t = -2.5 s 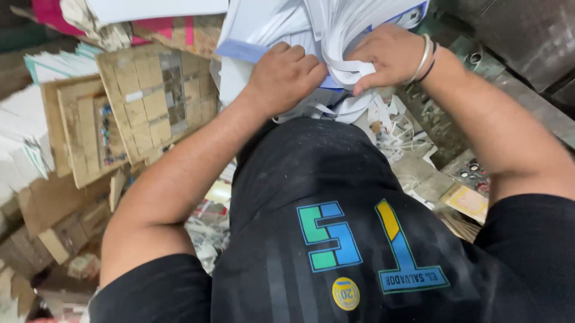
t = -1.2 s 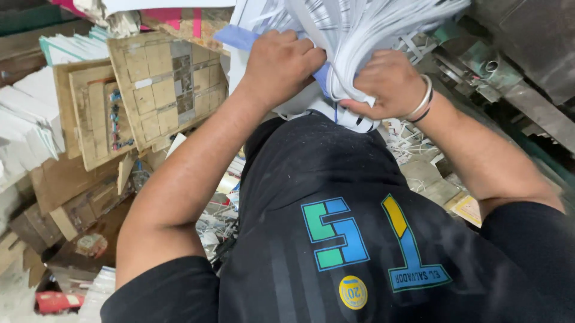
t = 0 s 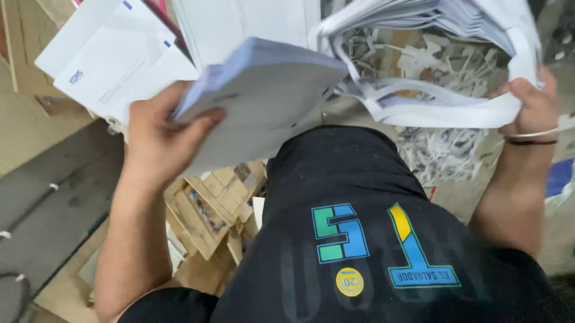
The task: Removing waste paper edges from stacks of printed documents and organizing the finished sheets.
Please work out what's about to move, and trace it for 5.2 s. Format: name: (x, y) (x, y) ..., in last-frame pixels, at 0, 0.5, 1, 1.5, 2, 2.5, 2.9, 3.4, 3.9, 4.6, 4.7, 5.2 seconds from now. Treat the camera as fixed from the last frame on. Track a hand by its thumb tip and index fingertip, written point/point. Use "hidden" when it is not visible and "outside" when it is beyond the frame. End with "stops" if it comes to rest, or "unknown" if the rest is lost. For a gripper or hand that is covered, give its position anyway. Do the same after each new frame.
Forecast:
bundle of white paper edge strips: (440, 58) (500, 161) stops
thick stack of die-cut printed sheets: (261, 103) (383, 85) (387, 120) (157, 108) (111, 71) (82, 60) stops
left hand: (222, 116)/(215, 100) (330, 110)/(318, 97) (343, 153)/(328, 136) (125, 146)/(109, 139) (85, 91)/(64, 89) (263, 60)/(226, 35) (371, 19)/outside (264, 60)/(232, 62) (214, 97)/(190, 105) (206, 76)/(176, 89) (234, 18)/(197, 24) outside
right hand: (511, 88)/(511, 79) (537, 234)/(530, 229) (488, 61)/(433, 32) (173, 65)/(174, 49) (248, 52)/(245, 13) (451, 30)/outside (511, 22)/(572, 8) outside outside outside outside outside

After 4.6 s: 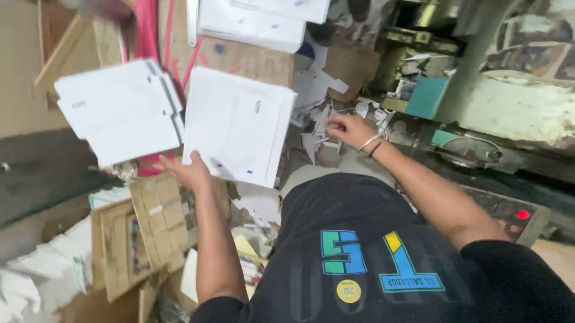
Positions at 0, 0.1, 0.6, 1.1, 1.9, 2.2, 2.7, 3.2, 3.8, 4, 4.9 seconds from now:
white printed sheet: hidden hidden (563, 13) (390, 38) (242, 143) (237, 145) (236, 145) (234, 149) (219, 134) stops
left hand: (201, 152)/(174, 151) (237, 128)/(210, 122) (550, 28)/(525, 4) (332, 62)/(322, 56) (229, 182)/(231, 177) (218, 181)/(221, 176) (216, 177)/(215, 173) (214, 180)/(215, 177) (196, 178)/(163, 187) (193, 167)/(172, 165) (278, 99)/(251, 83)
right hand: (329, 137)/(327, 122) (359, 150)/(360, 146) (418, 163)/(412, 166) (418, 132)/(404, 130) (274, 117)/(271, 110) (270, 126)/(267, 115) (261, 127)/(259, 118) (273, 120)/(269, 115) (274, 119)/(264, 98) (280, 114)/(272, 108) (387, 158)/(393, 141)

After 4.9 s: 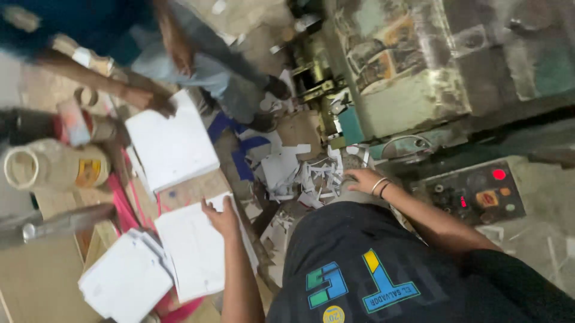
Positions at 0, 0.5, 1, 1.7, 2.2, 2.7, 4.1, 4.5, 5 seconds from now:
white printed sheet: (373, 28) (373, 28) (294, 108) (169, 318) outside outside outside hidden hidden
white printed sheet: (171, 141) (171, 141) (171, 141) hidden hidden hidden (248, 228) (211, 247) (203, 243)
left hand: (228, 198)/(204, 199) (408, 33)/(381, 23) (266, 139)/(262, 145) (199, 308)/(194, 311) (198, 295)/(194, 301) unknown
right hand: (347, 188)/(344, 172) (371, 176)/(373, 182) (369, 168)/(363, 169) (238, 217)/(225, 207) (255, 215)/(240, 203) (373, 201)/(381, 199) (291, 197)/(287, 197) (244, 206)/(235, 195) (276, 201)/(264, 184)

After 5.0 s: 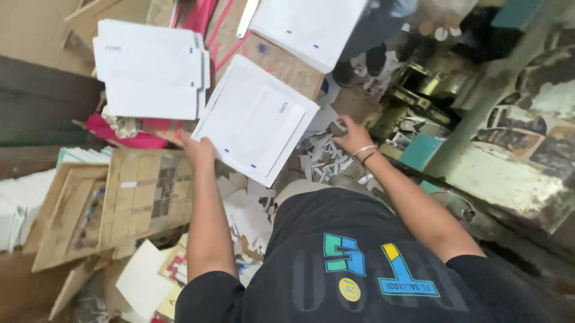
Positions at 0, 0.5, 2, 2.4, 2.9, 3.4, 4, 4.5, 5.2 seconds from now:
white printed sheet: hidden (471, 2) hidden hidden hidden (483, 88) (297, 148) (240, 124) (239, 106)
left hand: (202, 138)/(180, 130) (482, 145)/(496, 116) (200, 132)/(174, 128) (203, 132)/(178, 125) (474, 141)/(489, 115) (454, 99)/(435, 92) (235, 144)/(233, 144) (198, 138)/(171, 134) (295, 100)/(295, 102)
right hand: (334, 142)/(339, 121) (395, 205)/(397, 201) (308, 116)/(306, 91) (310, 120)/(309, 117) outside (529, 258)/(521, 263) (349, 158)/(342, 154) (306, 130)/(292, 114) (388, 189)/(384, 194)

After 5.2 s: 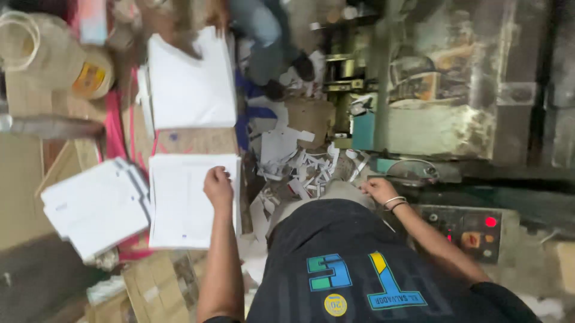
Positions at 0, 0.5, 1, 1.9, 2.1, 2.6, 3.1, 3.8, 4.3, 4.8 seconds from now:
white printed sheet: hidden (446, 19) (287, 118) (191, 227) (184, 217) (184, 217) (184, 217) (184, 217) hidden hidden
white printed sheet: (191, 81) (191, 81) (191, 81) hidden hidden hidden (377, 43) (215, 201) (189, 222) (179, 207)
left hand: (221, 172)/(225, 172) (423, 56)/(395, 51) (244, 153)/(240, 152) (175, 239)/(161, 246) (172, 246)/(159, 252) (314, 144)/(311, 142) (369, 76)/(353, 76) (186, 246)/(185, 245) (161, 252)/(142, 255) (161, 236)/(139, 237)
right hand: (361, 185)/(361, 190) (388, 202)/(388, 205) (353, 171)/(344, 174) (245, 178)/(242, 176) (257, 183)/(249, 175) (358, 192)/(356, 195) (382, 210)/(380, 208) (274, 183)/(271, 179) (231, 188)/(219, 180) (305, 198)/(302, 182)

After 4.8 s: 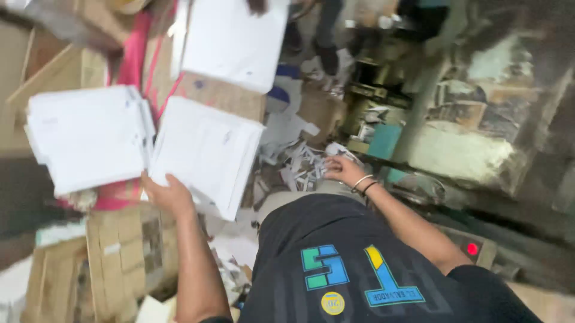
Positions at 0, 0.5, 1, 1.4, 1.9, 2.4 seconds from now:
white printed sheet: outside outside (326, 88) (260, 148) (207, 169) (197, 162)
left hand: (175, 172)/(151, 167) (498, 108)/(495, 84) (337, 86)/(329, 80) (225, 194)/(218, 190) (161, 200)/(137, 207) (159, 189)/(128, 191)
right hand: (327, 174)/(326, 159) (374, 197)/(374, 193) (383, 186)/(379, 183) (314, 158)/(310, 153) (257, 151)/(246, 136) (303, 164)/(303, 166)

